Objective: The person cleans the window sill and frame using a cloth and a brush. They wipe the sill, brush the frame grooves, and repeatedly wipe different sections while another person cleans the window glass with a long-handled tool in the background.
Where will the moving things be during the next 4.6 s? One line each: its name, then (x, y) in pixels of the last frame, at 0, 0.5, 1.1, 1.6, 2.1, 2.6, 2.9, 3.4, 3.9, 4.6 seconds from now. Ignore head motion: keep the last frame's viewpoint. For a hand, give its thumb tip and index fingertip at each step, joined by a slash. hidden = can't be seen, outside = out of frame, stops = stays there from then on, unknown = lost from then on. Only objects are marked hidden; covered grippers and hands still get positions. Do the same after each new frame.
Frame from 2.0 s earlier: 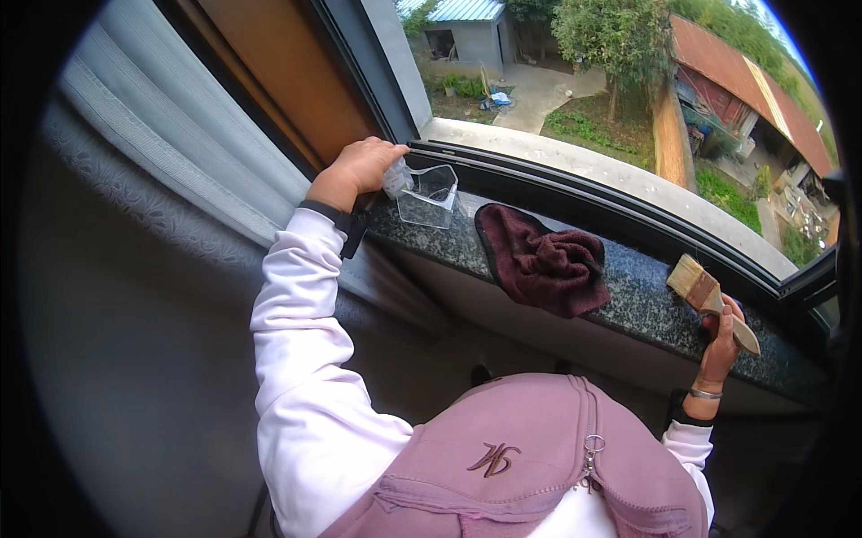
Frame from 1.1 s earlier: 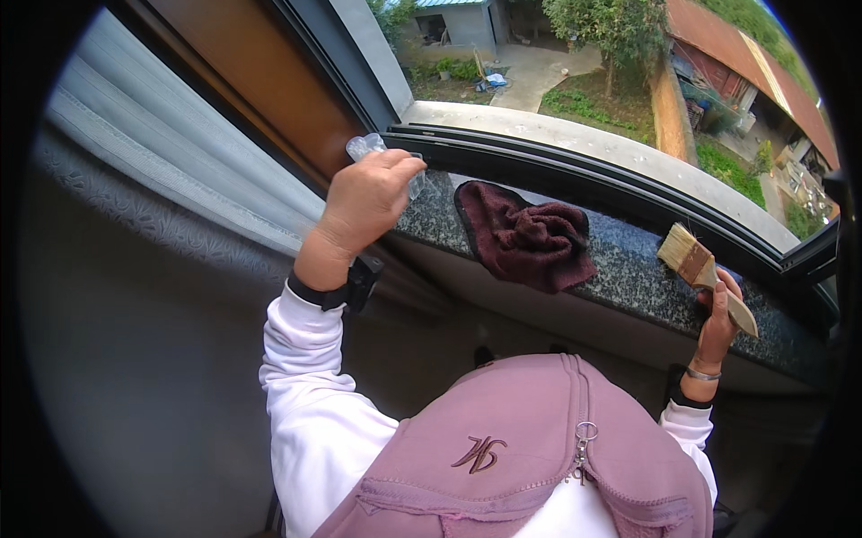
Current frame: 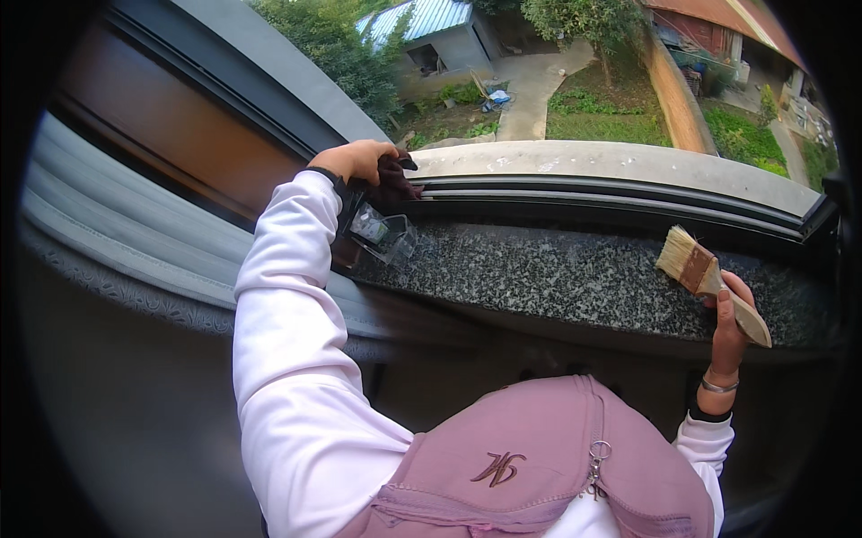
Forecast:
dark maroon cloth: (395, 179) (448, 189) (483, 190) (403, 189) (443, 165) (399, 185) (391, 181) (393, 179) (530, 186) (524, 179)
wooden-handled paintbrush: (708, 278) (707, 283) (709, 289) (710, 291) (709, 288) (707, 289) (707, 288) (708, 289) (701, 283) (758, 298)
left hand: (371, 185)/(396, 157) (434, 195)/(453, 181) (454, 194)/(488, 178) (382, 193)/(397, 178) (422, 158)/(444, 135) (384, 192)/(392, 183) (379, 192)/(388, 188) (380, 186)/(385, 178) (533, 185)/(532, 178) (511, 185)/(527, 175)
right hand: (723, 292)/(724, 273) (718, 296)/(718, 278) (722, 301)/(724, 282) (725, 306)/(729, 286) (722, 300)/(724, 280) (719, 302)/(721, 282) (720, 303)/(722, 282) (718, 301)/(721, 282) (706, 296)/(710, 275) (760, 307)/(763, 293)

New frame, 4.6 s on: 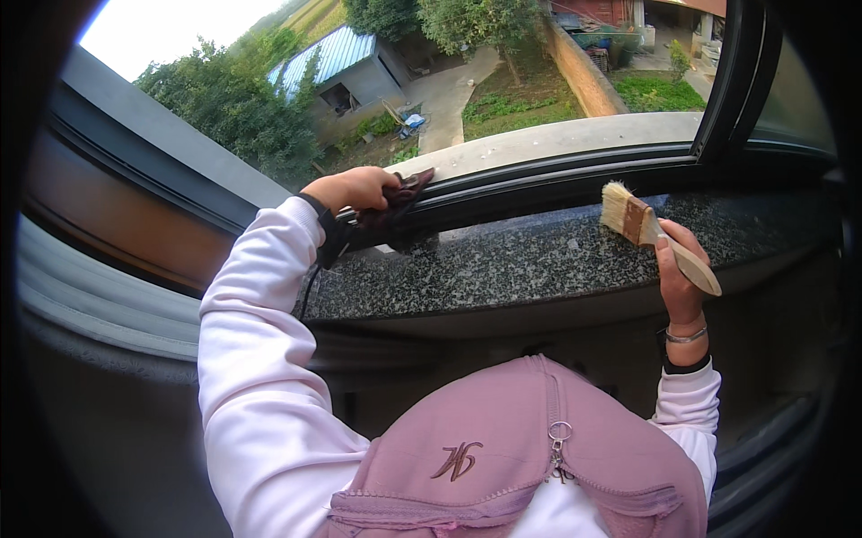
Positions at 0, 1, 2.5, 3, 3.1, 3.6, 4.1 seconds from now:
dark maroon cloth: (401, 198) (624, 157) (419, 199) (408, 216) (461, 204) (641, 173) (529, 179)
wooden-handled paintbrush: (655, 233) (670, 247) (684, 233) (673, 232) (670, 234) (664, 243) (664, 241)
left hand: (386, 207)/(402, 194) (607, 163)/(632, 165) (389, 210)/(419, 204) (404, 205)/(422, 198) (460, 191)/(475, 184) (654, 164)/(656, 160) (548, 168)/(547, 166)
right hand: (660, 240)/(660, 225) (672, 259)/(680, 243) (698, 243)/(693, 225) (685, 244)/(683, 227) (680, 246)/(679, 228) (666, 253)/(668, 231) (668, 253)/(671, 233)

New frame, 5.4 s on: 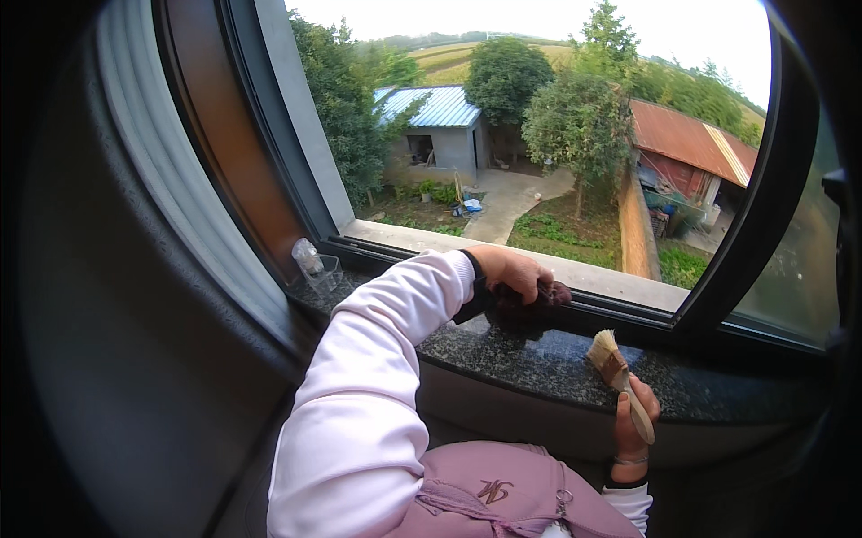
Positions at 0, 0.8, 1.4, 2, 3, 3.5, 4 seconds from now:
dark maroon cloth: (536, 299) (475, 201) (568, 359) stops
wooden-handled paintbrush: (621, 381) (626, 376) (651, 375) (636, 382) (644, 379) stops
black-framed sliding window sash: (781, 229) (781, 229) (781, 229) (829, 267) (818, 298) (692, 250) (600, 213)
left hand: (524, 303)/(548, 293) (463, 187)/(466, 171) (573, 347)/(585, 319) (729, 248)/(719, 231) (706, 247)/(704, 237) (580, 208)/(583, 189) (465, 193)/(428, 162)
right hand: (623, 395)/(630, 378) (629, 388)/(635, 372) (650, 384)/(656, 367) (631, 382)/(644, 365) (639, 387)/(650, 369) (644, 388)/(652, 369) (648, 389)/(654, 370)

